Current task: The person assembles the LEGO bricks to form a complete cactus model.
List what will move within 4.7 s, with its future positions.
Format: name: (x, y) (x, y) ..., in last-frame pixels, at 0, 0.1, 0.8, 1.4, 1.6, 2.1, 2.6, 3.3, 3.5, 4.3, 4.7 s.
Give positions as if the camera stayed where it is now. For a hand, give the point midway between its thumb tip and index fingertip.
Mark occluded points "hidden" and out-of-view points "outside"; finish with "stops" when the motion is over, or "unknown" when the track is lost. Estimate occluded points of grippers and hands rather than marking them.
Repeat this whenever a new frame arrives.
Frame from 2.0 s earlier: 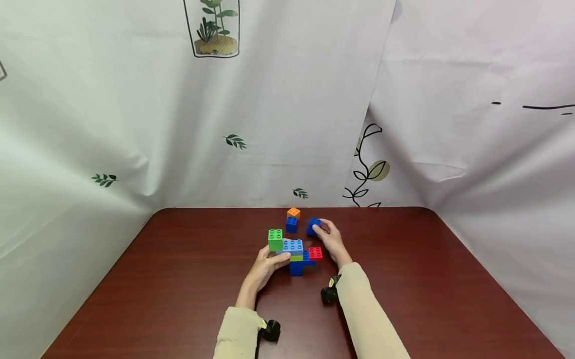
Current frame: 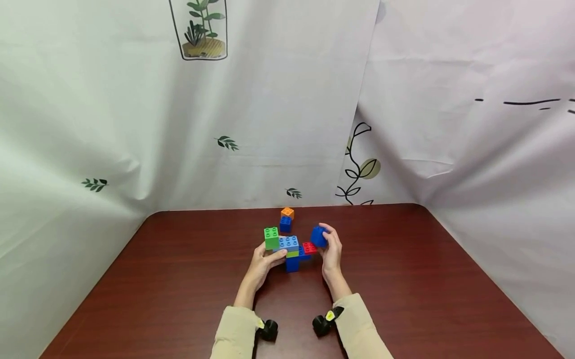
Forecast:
left hand: (280, 247) (280, 247) (280, 248) (280, 249) (280, 250) (280, 251) (280, 251) (278, 249) (279, 252) (262, 228) (270, 227)
right hand: (318, 230) (317, 231) (314, 232) (311, 239) (310, 240) (313, 238) (312, 238) (313, 237) stops

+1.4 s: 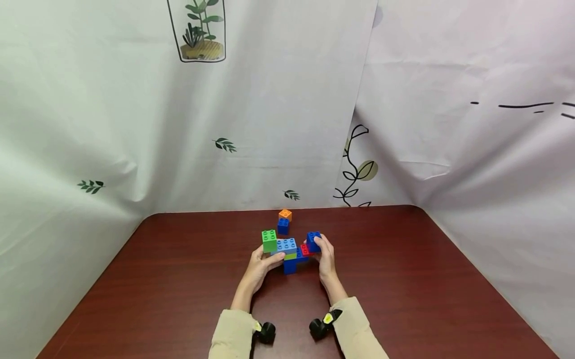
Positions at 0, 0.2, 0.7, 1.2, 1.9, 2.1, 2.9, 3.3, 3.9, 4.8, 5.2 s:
dark blue square LEGO brick: (283, 227) (283, 227) (283, 227) (283, 227) (283, 227) (283, 227) (283, 227) (283, 227) (283, 225) (275, 225) (267, 226)
left hand: (278, 251) (278, 252) (278, 253) (278, 253) (276, 251) (277, 254) (260, 230) (268, 228) (276, 225) (266, 228) (261, 232)

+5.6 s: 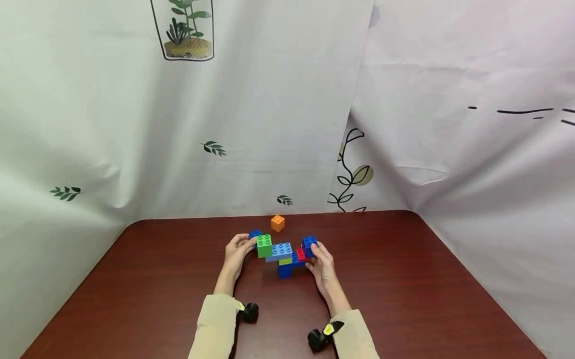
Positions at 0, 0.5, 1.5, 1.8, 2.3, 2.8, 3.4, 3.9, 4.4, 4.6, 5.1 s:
dark blue square LEGO brick: (255, 236) (253, 229) (287, 233) (288, 238) stops
left hand: (249, 239) (243, 224) (284, 233) (285, 237) (282, 241) stops

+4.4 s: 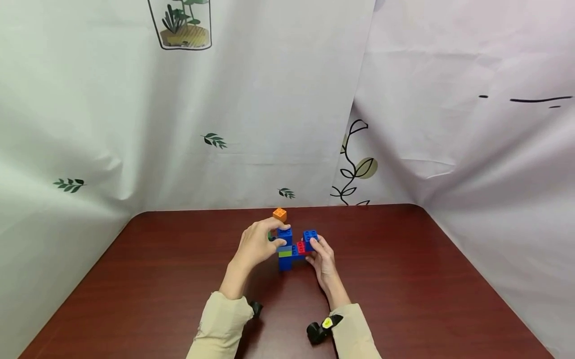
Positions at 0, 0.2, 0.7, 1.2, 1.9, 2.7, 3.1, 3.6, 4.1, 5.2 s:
left hand: (285, 237) (285, 237) (285, 237) (284, 237) (286, 235) (285, 236) (284, 236) (285, 234) (265, 216) (275, 215)

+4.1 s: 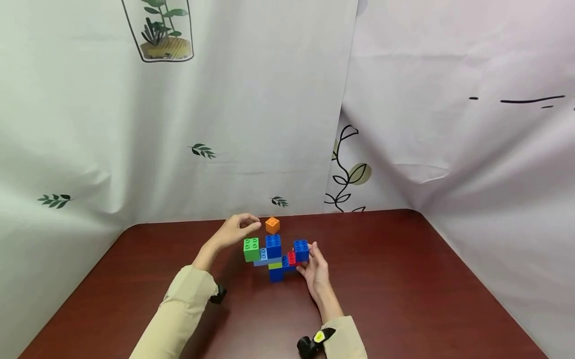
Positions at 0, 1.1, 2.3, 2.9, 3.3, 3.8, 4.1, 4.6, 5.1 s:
orange square LEGO brick: (272, 225) (271, 224) (250, 232) (239, 238) (235, 231) (233, 228) (238, 225) (254, 228) (266, 233)
left hand: (255, 226) (267, 224) (240, 232) (230, 237) (227, 229) (227, 226) (233, 223) (252, 229) (266, 234)

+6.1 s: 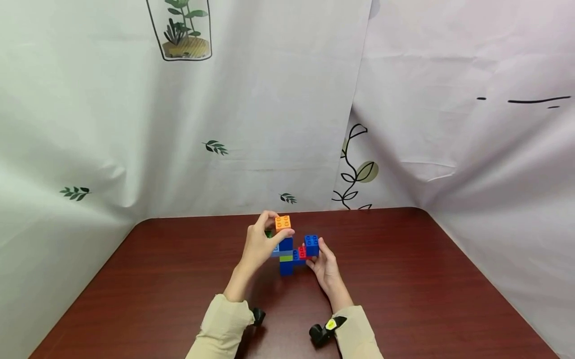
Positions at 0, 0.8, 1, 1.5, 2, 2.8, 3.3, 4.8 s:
left hand: (282, 227) (283, 226) (284, 226) (283, 227) (284, 228) (283, 231) (283, 231) (268, 241)

